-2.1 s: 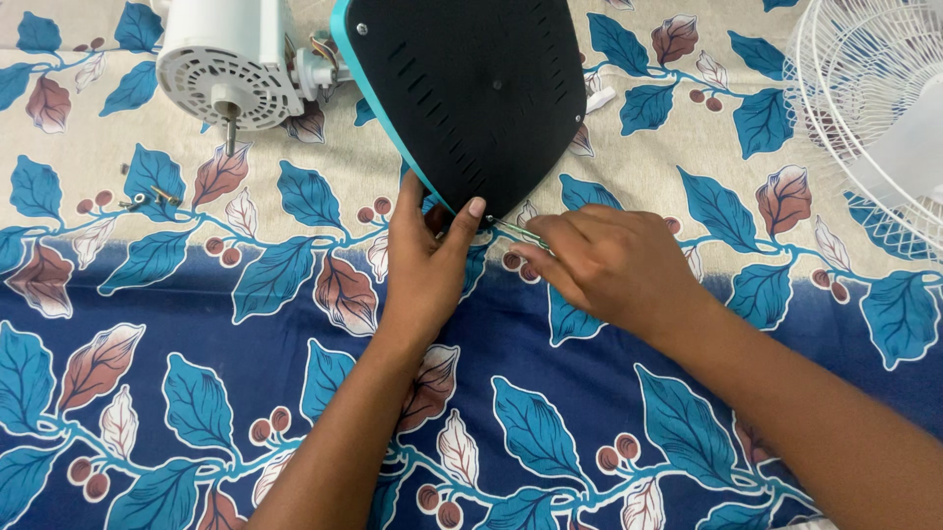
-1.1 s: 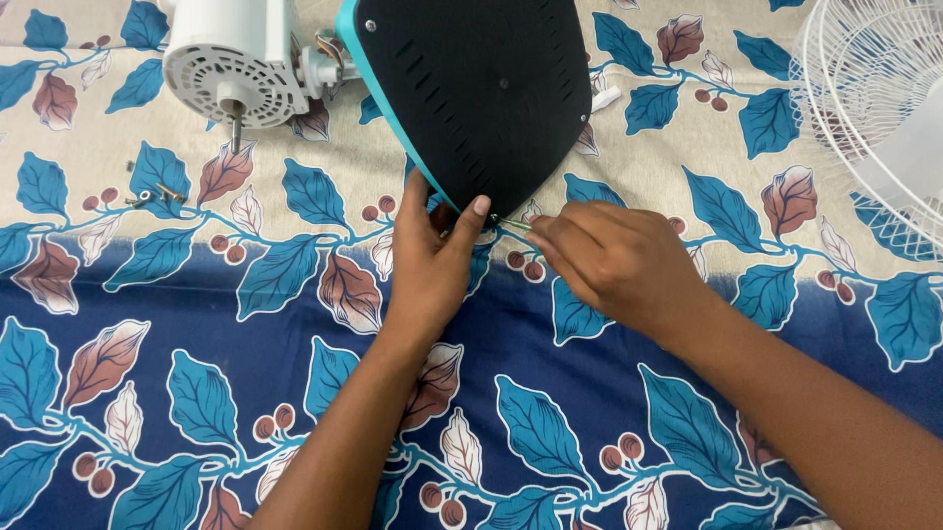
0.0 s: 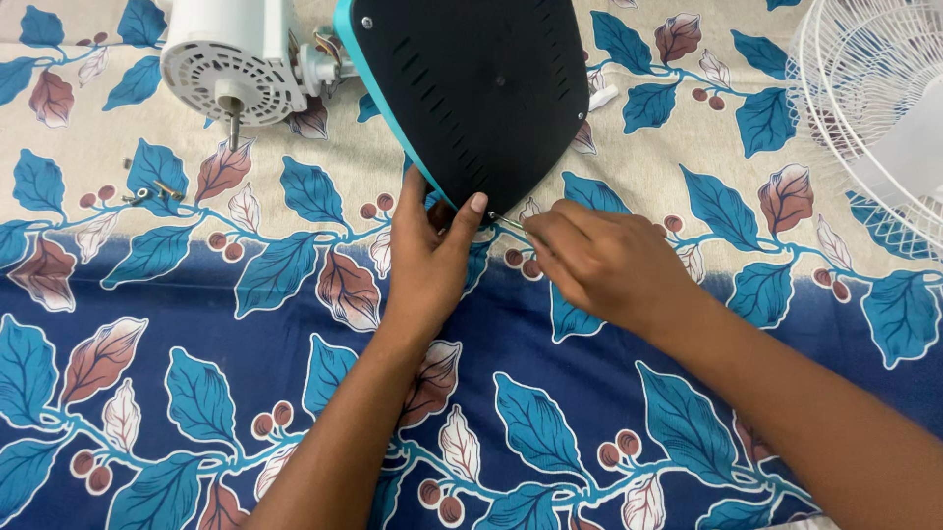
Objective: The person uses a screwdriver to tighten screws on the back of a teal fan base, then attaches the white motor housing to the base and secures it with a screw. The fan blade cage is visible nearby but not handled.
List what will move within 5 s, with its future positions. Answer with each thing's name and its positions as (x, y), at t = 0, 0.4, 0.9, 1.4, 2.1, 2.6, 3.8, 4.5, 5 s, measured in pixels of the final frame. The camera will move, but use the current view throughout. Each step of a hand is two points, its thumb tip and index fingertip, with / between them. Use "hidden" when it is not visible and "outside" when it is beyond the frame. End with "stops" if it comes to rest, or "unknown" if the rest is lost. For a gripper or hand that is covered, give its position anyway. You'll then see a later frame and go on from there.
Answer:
green-handled screwdriver: (526, 231) (520, 231) (524, 227) (524, 229) (538, 231) (529, 223) (547, 213) (541, 232) (536, 230)
right hand: (533, 252)/(536, 228) (525, 243)/(538, 231) (539, 246)/(530, 222) (529, 242)/(532, 233) (539, 249)/(536, 229) (538, 243)/(532, 216) (580, 230)/(556, 205) (548, 250)/(545, 216) (539, 256)/(538, 218)

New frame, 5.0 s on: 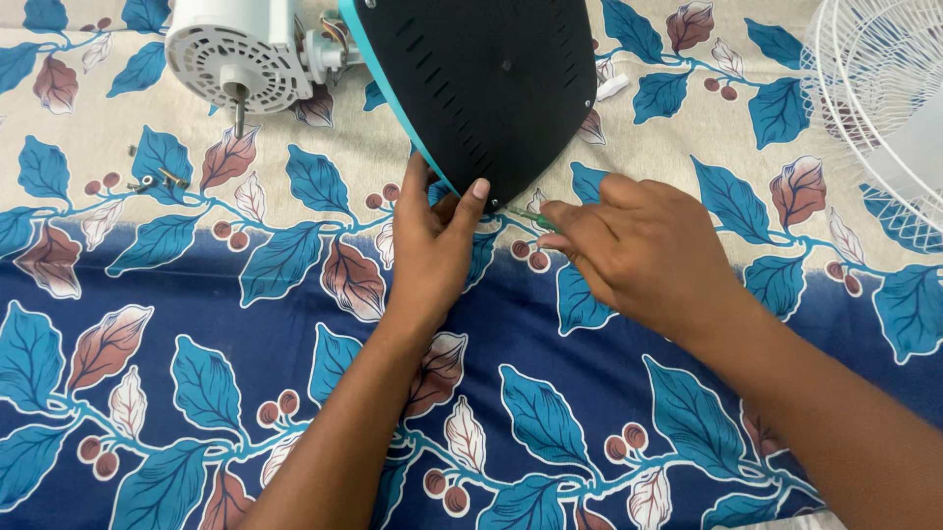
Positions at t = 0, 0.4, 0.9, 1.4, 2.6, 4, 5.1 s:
green-handled screwdriver: (545, 221) (546, 227) (547, 207) (555, 203) (544, 231) (533, 215) (550, 232)
right hand: (548, 248)/(548, 208) (536, 239)/(569, 233) (573, 230)/(570, 209) (606, 214)/(572, 197) (530, 249)/(549, 223) (572, 237)/(546, 205) (542, 242)/(550, 222)

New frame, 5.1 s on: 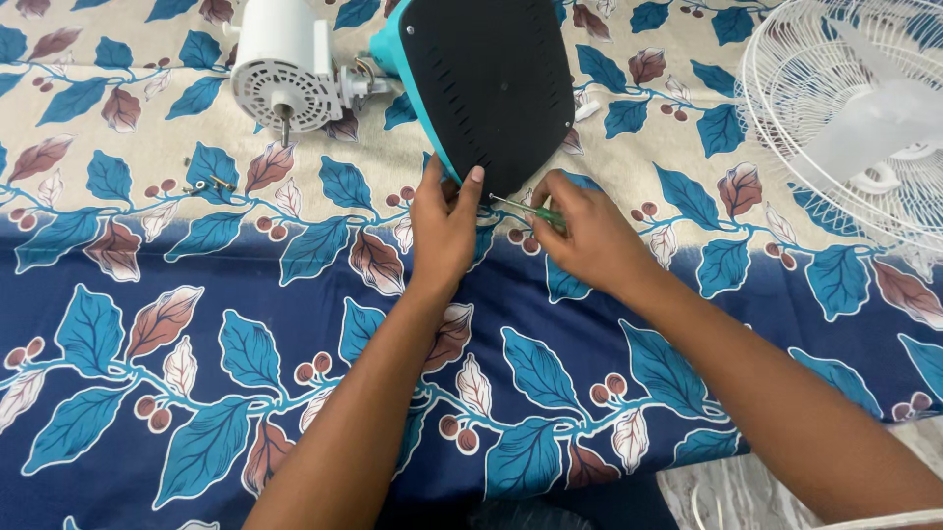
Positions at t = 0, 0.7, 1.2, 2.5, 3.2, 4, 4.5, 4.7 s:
green-handled screwdriver: (539, 212) (520, 206) (530, 219) (520, 206) (510, 210) (613, 115) stops
left hand: (479, 170)/(466, 151) (476, 168)/(461, 151) (475, 168)/(461, 146) (473, 171)/(461, 151) (471, 168)/(459, 152) (466, 158)/(403, 122) (685, 400)/(687, 384) (714, 462)/(716, 435)
right hand: (533, 221)/(539, 205) (524, 208)/(527, 224) (519, 225)/(524, 207) (521, 206)/(517, 214) (510, 228)/(517, 210) (613, 111)/(598, 123) (608, 117)/(601, 117) (609, 116)/(603, 116)

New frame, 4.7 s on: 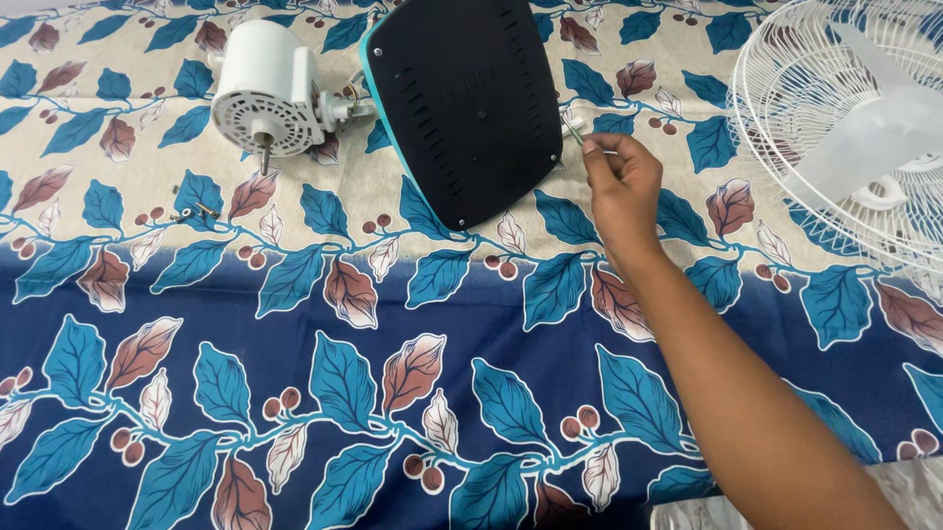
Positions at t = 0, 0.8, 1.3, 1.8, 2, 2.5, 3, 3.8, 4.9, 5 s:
teal fan base with black bottom plate: (464, 107) (464, 107) (460, 106) (459, 101) (457, 101) (457, 102) (458, 100) (458, 99) (474, 187) (473, 190)
green-handled screwdriver: (586, 146) (582, 139) (597, 169) (593, 173) (591, 172) (592, 171) (589, 175) (576, 168) (477, 149) (463, 151)
left hand: outside/(654, 511) (628, 516)/(632, 470) (438, 179)/(359, 143) (454, 193)/(426, 164) (452, 190)/(429, 156) (453, 190)/(430, 161) (453, 192)/(429, 158) (454, 190)/(429, 153) (424, 190)/(359, 106) (423, 195)/(365, 112)
right hand: (586, 147)/(580, 147) (584, 145)/(579, 145) (586, 167)/(593, 163) (585, 174)/(592, 171) (580, 178)/(584, 168) (579, 177)/(579, 162) (574, 177)/(572, 164) (567, 161)/(567, 167) (503, 176)/(493, 140) (493, 174)/(481, 137)

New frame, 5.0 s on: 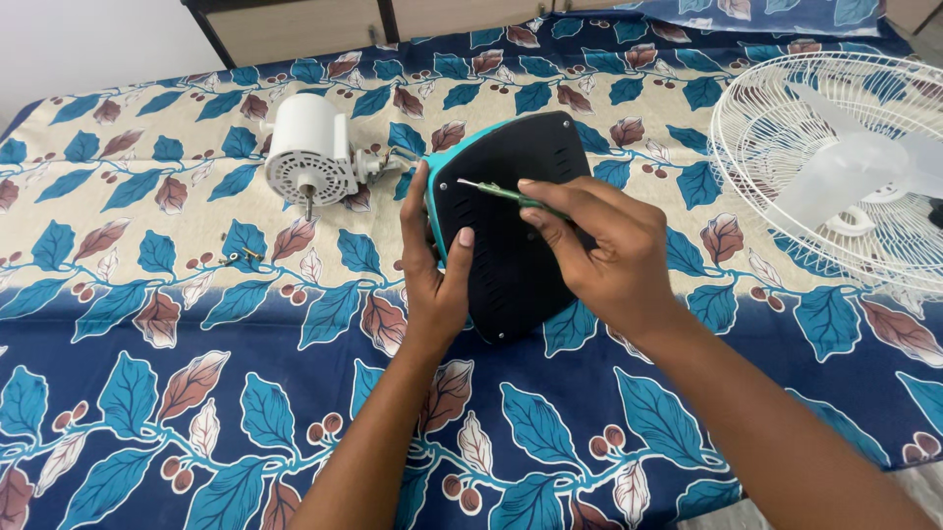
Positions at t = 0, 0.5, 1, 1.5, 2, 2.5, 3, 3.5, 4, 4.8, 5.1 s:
teal fan base with black bottom plate: (508, 228) (506, 230) (505, 233) (510, 232) (512, 229) (513, 230) (514, 229) (517, 229) (516, 224) (501, 176) (474, 161)
green-handled screwdriver: (510, 194) (488, 200) (481, 190) (492, 198) (636, 139) (625, 143) (615, 145) (606, 132) (601, 131) (572, 229) (518, 284)
left hand: (467, 232)/(419, 165) (466, 231)/(418, 167) (466, 228)/(423, 161) (466, 231)/(422, 167) (460, 239)/(416, 179) (460, 240)/(415, 179) (473, 240)/(417, 168) (476, 238)/(424, 162) (477, 239)/(422, 167) (474, 233)/(455, 210) (448, 227)/(440, 203)
right hand: (534, 213)/(526, 183) (505, 219)/(495, 187) (491, 210)/(498, 184) (501, 212)/(501, 186) (636, 143)/(629, 127) (618, 147)/(616, 133) (601, 158)/(610, 134) (601, 141)/(605, 132) (608, 133)/(602, 150) (560, 232)/(569, 224) (510, 291)/(504, 275)

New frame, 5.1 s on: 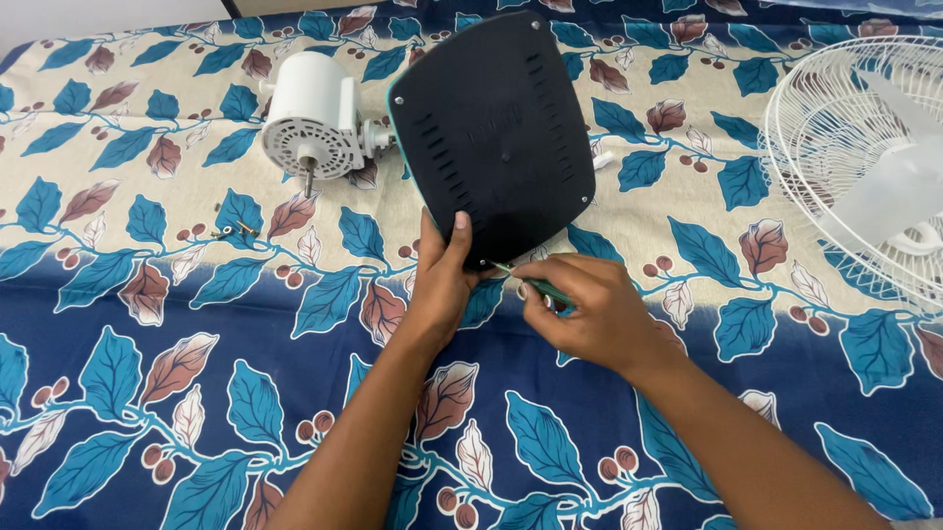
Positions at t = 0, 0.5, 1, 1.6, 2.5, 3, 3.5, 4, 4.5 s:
green-handled screwdriver: (533, 284) (533, 285) (525, 288) (515, 292) (587, 236) (647, 207) (636, 208) (614, 217) (606, 218)
left hand: (460, 214)/(453, 185) (466, 213)/(460, 188) (467, 214)/(460, 190) (468, 215)/(457, 191) (469, 213)/(461, 190) (473, 212)/(457, 194) (471, 211)/(457, 194) (482, 214)/(463, 192) (480, 214)/(455, 182)
right hand: (523, 291)/(519, 273) (521, 293)/(520, 275) (512, 299)/(513, 276) (502, 293)/(507, 277) (578, 231)/(574, 238) (643, 215)/(635, 200) (634, 220)/(629, 201) (609, 228)/(611, 212) (610, 230)/(603, 217)

